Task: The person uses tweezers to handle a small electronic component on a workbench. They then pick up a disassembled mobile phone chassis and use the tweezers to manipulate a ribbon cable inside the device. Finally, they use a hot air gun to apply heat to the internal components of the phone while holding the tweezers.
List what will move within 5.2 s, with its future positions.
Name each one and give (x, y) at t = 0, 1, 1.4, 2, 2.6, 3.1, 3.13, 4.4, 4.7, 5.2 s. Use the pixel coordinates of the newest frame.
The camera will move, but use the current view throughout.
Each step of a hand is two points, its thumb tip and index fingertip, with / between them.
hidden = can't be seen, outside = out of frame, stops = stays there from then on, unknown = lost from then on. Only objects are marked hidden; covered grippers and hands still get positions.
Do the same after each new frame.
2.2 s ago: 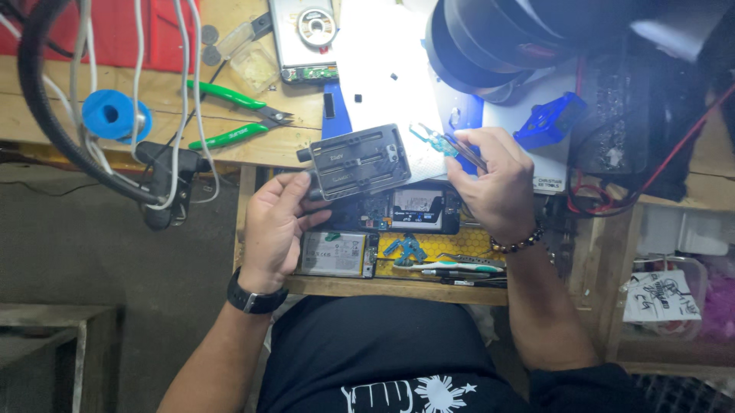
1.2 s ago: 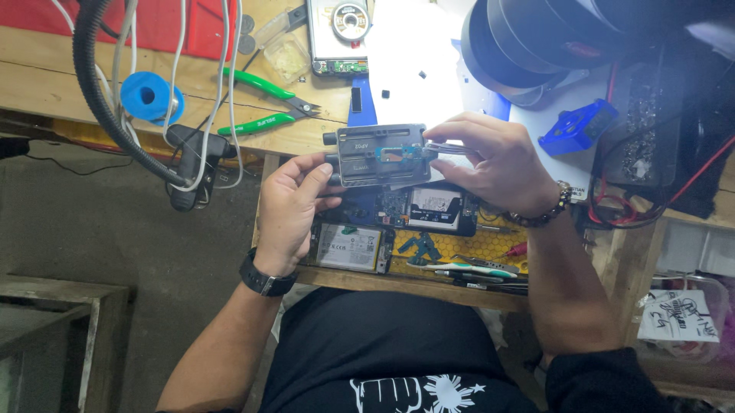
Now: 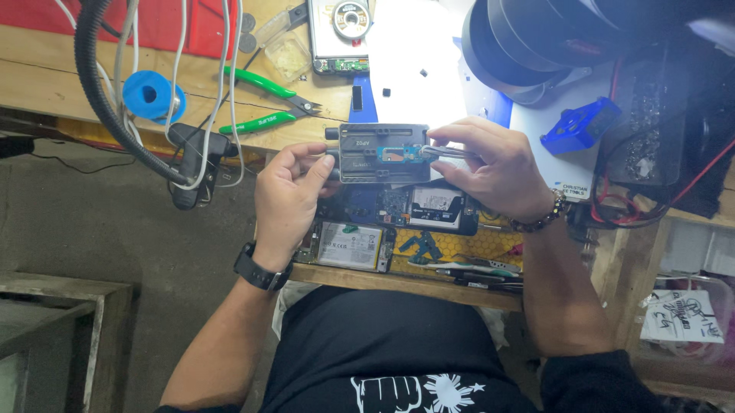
small blue circuit board: (402, 153) (397, 151) (398, 152) (439, 158) (469, 151) (455, 155) (456, 154) (399, 151) stops
curved metal tweezers: (449, 153) (444, 155) (441, 157) (493, 155) (487, 161) (483, 164) (485, 165) (423, 139) (425, 139) (428, 144)
left hand: (329, 161)/(326, 149) (315, 150)/(325, 162) (322, 153)/(328, 152) (321, 152)/(327, 152) (323, 151)/(327, 150) (317, 148)/(321, 148) (318, 148)/(322, 148) (322, 149)/(329, 149) (325, 150)/(328, 146) (325, 157)/(327, 143)
right hand: (435, 164)/(433, 135) (430, 162)/(433, 142) (431, 165)/(433, 144) (477, 162)/(479, 142) (453, 160)/(487, 155) (459, 177)/(480, 165) (459, 178)/(479, 166) (423, 165)/(425, 140) stops

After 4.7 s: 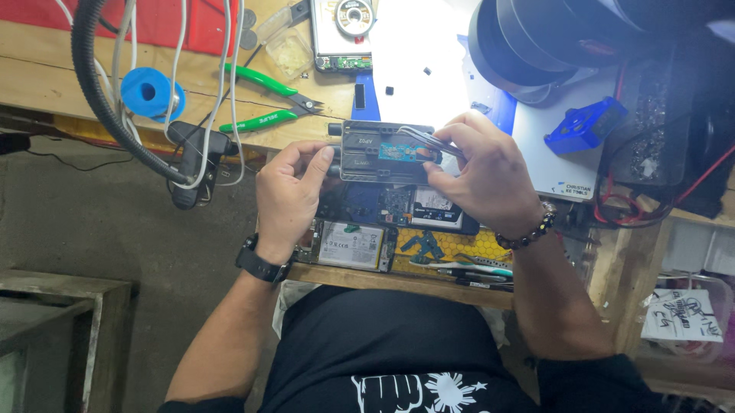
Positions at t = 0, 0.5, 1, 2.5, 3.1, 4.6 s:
small blue circuit board: (407, 153) (407, 154) (450, 152) (402, 156) stops
curved metal tweezers: (432, 140) (435, 145) (486, 154) (423, 147) stops
left hand: (330, 151)/(332, 147) (329, 158)/(331, 144) (328, 160)/(332, 148) (327, 152)/(336, 151) (329, 164)/(315, 153) (329, 158)/(318, 141)
right hand: (429, 166)/(434, 141) (428, 166)/(432, 141) (466, 165)/(471, 148) (423, 166)/(420, 148) stops

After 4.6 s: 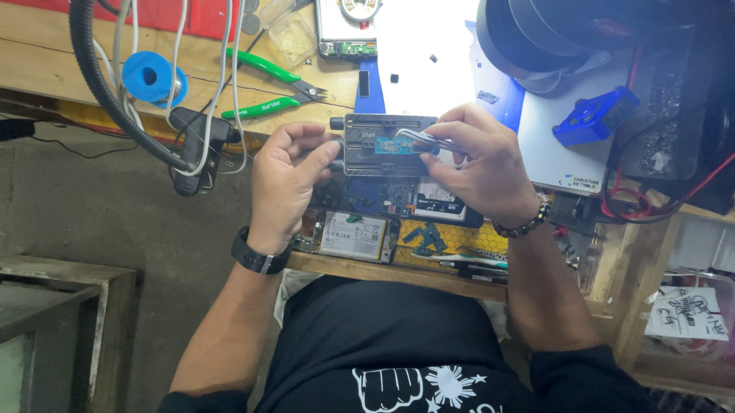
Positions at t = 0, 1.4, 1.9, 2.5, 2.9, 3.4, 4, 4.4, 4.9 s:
left hand: (332, 149)/(322, 131) (320, 146)/(317, 153) (329, 139)/(334, 150) (333, 151)/(334, 132) (334, 147)/(331, 132) (393, 166)/(392, 137) (386, 161)/(387, 136) (324, 147)/(322, 149) (332, 155)/(335, 140)

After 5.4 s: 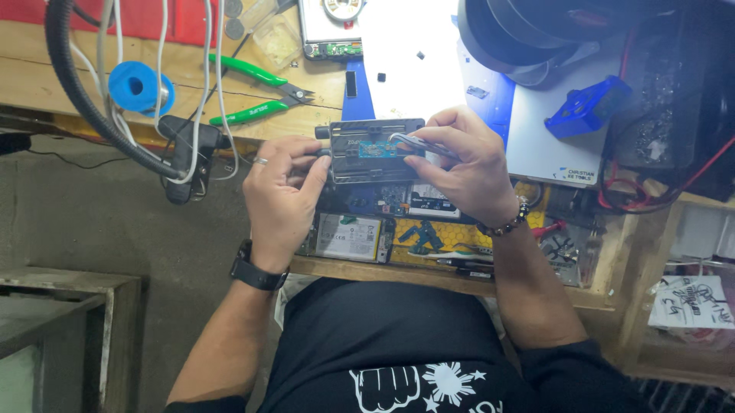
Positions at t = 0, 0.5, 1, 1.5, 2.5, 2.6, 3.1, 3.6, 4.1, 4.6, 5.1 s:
left hand: (326, 159)/(318, 143) (306, 151)/(304, 164) (316, 149)/(320, 160) (317, 148)/(323, 155) (351, 173)/(338, 143) (360, 173)/(348, 137) (320, 147)/(321, 157) (323, 158)/(322, 138) (331, 157)/(313, 134) (350, 172)/(336, 134) (315, 145)/(319, 141)

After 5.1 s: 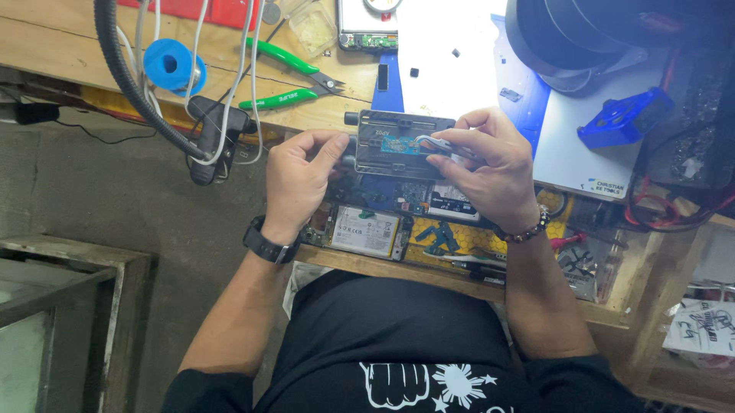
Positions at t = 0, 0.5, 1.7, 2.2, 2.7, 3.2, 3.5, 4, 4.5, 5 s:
curved metal tweezers: (448, 146) (448, 146) (445, 149) (460, 144) (452, 148) (458, 142) (459, 140) (466, 139) (465, 136) (459, 138)
left hand: (344, 137)/(347, 134) (346, 143)/(345, 128) (391, 165)/(393, 138) (391, 165)/(394, 138) (390, 162)/(394, 135) (392, 156)/(395, 129) stops
right hand: (432, 159)/(433, 136) (432, 160)/(436, 137) (431, 166)/(437, 137) (435, 201)/(448, 127) (434, 190)/(446, 121) (441, 180)/(453, 117) (442, 181)/(451, 122) (441, 180)/(464, 141) (440, 163)/(453, 134) (439, 159)/(444, 134)

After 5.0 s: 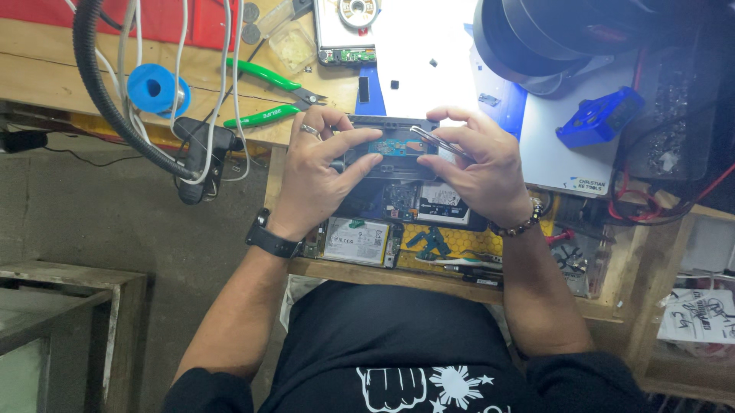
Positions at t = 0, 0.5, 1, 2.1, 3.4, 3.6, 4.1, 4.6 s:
left hand: (378, 163)/(378, 135) (326, 147)/(332, 161) (334, 147)/(339, 150) (336, 149)/(344, 155) (337, 152)/(342, 142) (335, 150)/(343, 145) (336, 153)/(338, 140) (337, 148)/(344, 140)

